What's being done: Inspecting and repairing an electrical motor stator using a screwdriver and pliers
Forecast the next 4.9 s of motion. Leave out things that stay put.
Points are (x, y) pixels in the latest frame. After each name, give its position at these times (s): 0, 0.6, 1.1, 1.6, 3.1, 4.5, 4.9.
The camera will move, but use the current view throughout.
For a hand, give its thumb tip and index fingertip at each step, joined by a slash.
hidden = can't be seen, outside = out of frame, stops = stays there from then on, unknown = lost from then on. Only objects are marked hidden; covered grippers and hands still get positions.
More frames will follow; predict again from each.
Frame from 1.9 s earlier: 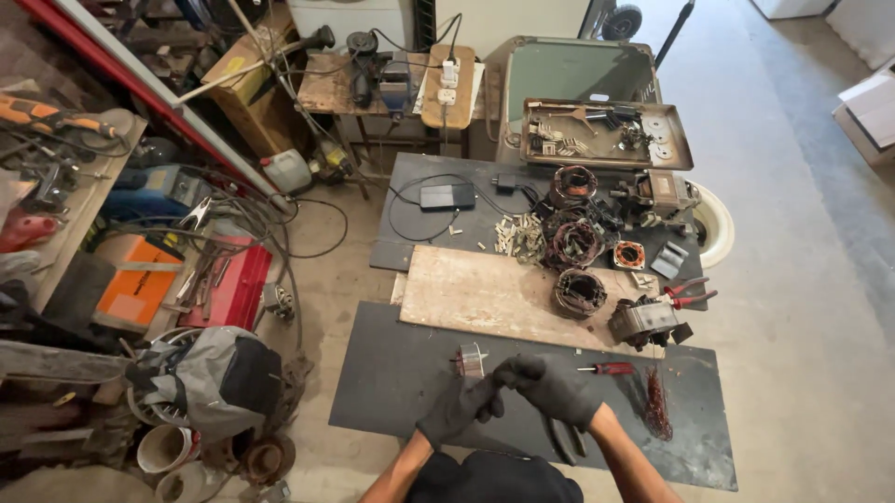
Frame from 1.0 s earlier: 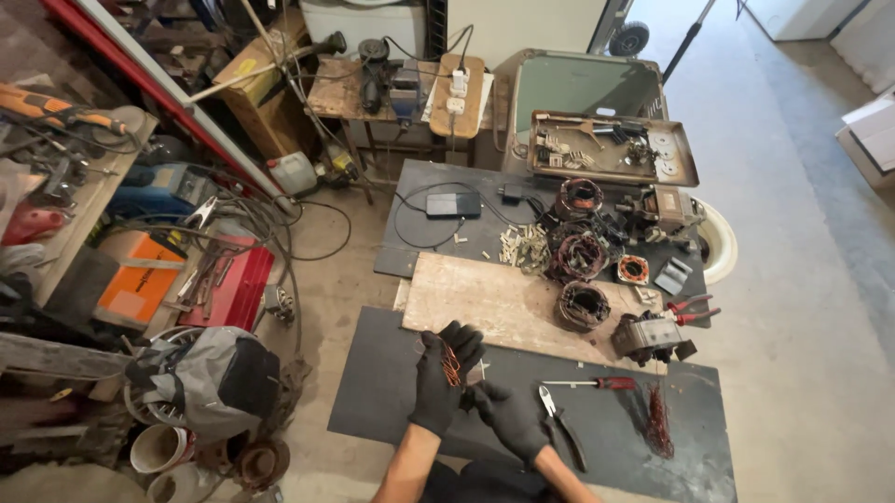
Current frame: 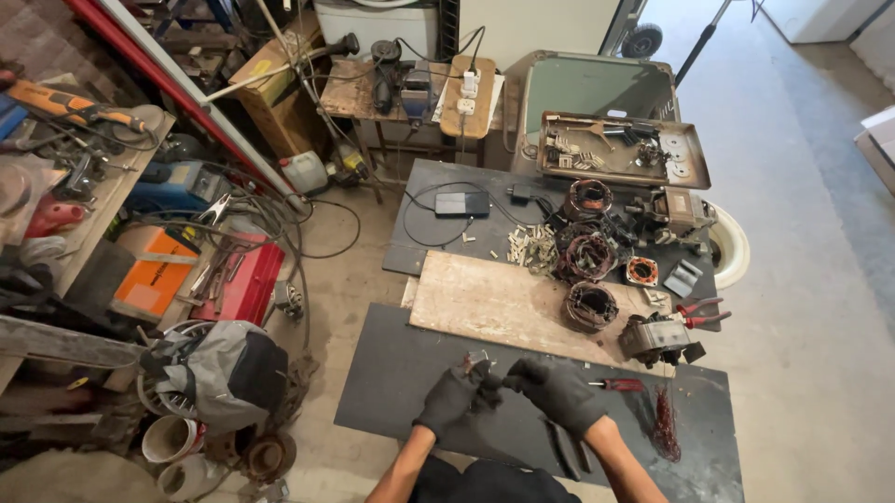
small copper wire bundle: (478, 369) (494, 404) (466, 368) (464, 371) (474, 365) (501, 367) (492, 389)
left hand: (487, 364)/(492, 384) (516, 396)/(537, 417) (476, 368)/(477, 369) (451, 331)/(476, 326) (478, 336)/(491, 339) (517, 314)/(529, 348) (500, 318)/(517, 349)
right hand: (507, 382)/(512, 381) (509, 381)/(505, 377) (518, 353)/(506, 369) (477, 392)/(479, 420) (494, 365)/(492, 364) (498, 387)/(491, 372) (490, 375)/(486, 370)

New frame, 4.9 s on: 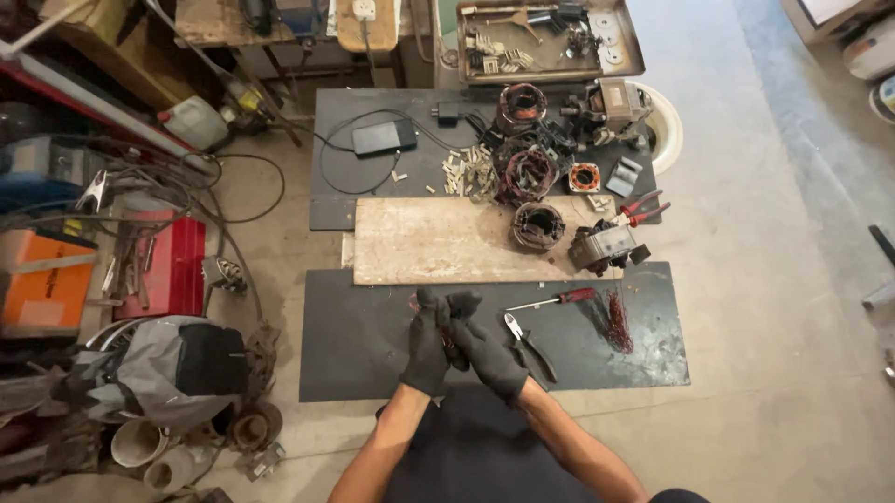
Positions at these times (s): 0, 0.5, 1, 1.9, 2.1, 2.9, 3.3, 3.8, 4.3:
small copper wire bundle: (447, 340) (444, 333) (460, 329) (455, 298) (459, 334) (505, 341) (489, 339) (448, 291) (438, 285)
left hand: (442, 266)/(465, 296) (459, 331)/(457, 304) (463, 341)/(472, 337) (466, 312)/(467, 293) (454, 316)/(480, 295) (511, 358)/(534, 327) (507, 376)/(509, 350) (469, 301)/(466, 286) (455, 287)/(469, 269)
right hand: (443, 324)/(440, 318) (456, 334)/(460, 348) (478, 349)/(462, 369) (458, 332)/(463, 341) (481, 355)/(490, 371) (495, 345)/(481, 353) (505, 356)/(476, 359) (473, 307)/(479, 321) (453, 315)/(456, 327)

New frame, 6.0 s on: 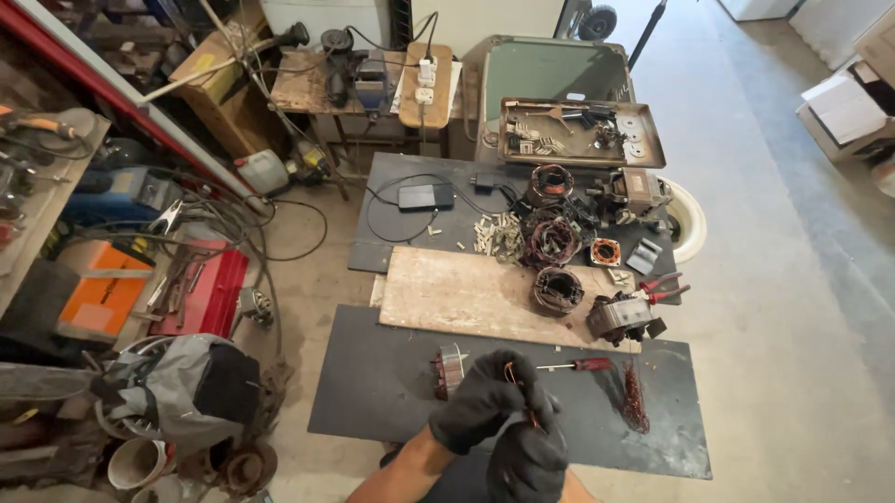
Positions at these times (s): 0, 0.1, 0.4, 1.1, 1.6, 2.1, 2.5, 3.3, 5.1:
small copper wire bundle: (519, 390) (515, 381) (495, 357) (472, 366) (473, 363) (473, 327) (480, 348) (448, 357) hidden
left hand: (527, 408)/(533, 383) (523, 384)/(526, 361) (505, 353)/(508, 336) (456, 356)/(477, 346) (473, 355)/(481, 353) (480, 322)/(487, 336) (473, 315)/(483, 314) (449, 355)/(461, 354) unknown

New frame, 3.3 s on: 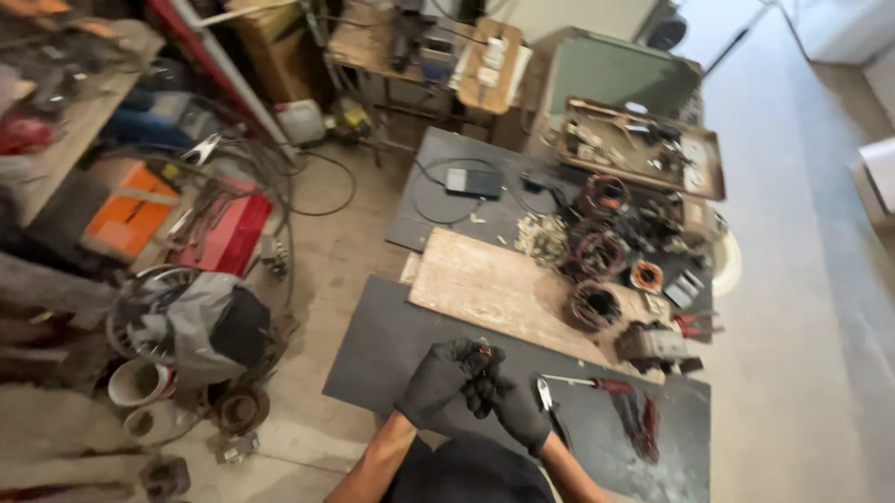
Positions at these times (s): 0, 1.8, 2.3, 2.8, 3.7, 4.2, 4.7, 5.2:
small copper wire bundle: (482, 352) hidden outside outside hidden hidden hidden hidden
right hand: (478, 380)/(472, 393) (432, 388)/(414, 409) unknown

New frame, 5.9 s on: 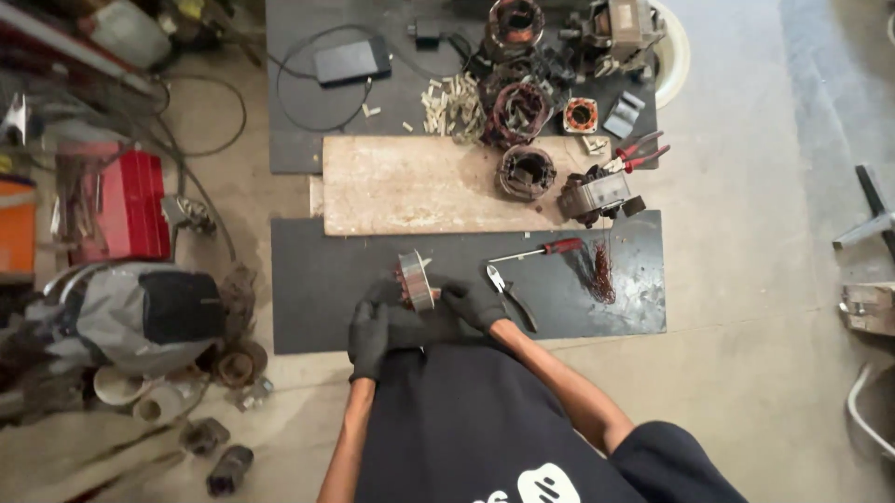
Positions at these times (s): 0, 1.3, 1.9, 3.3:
left hand: (383, 298)/(381, 307) (407, 298)/(402, 292) (406, 291)/(408, 280) (406, 292)/(406, 286)
right hand: (439, 294)/(440, 288) (443, 290)/(445, 278) (441, 300)/(433, 288) (425, 291)/(421, 282)

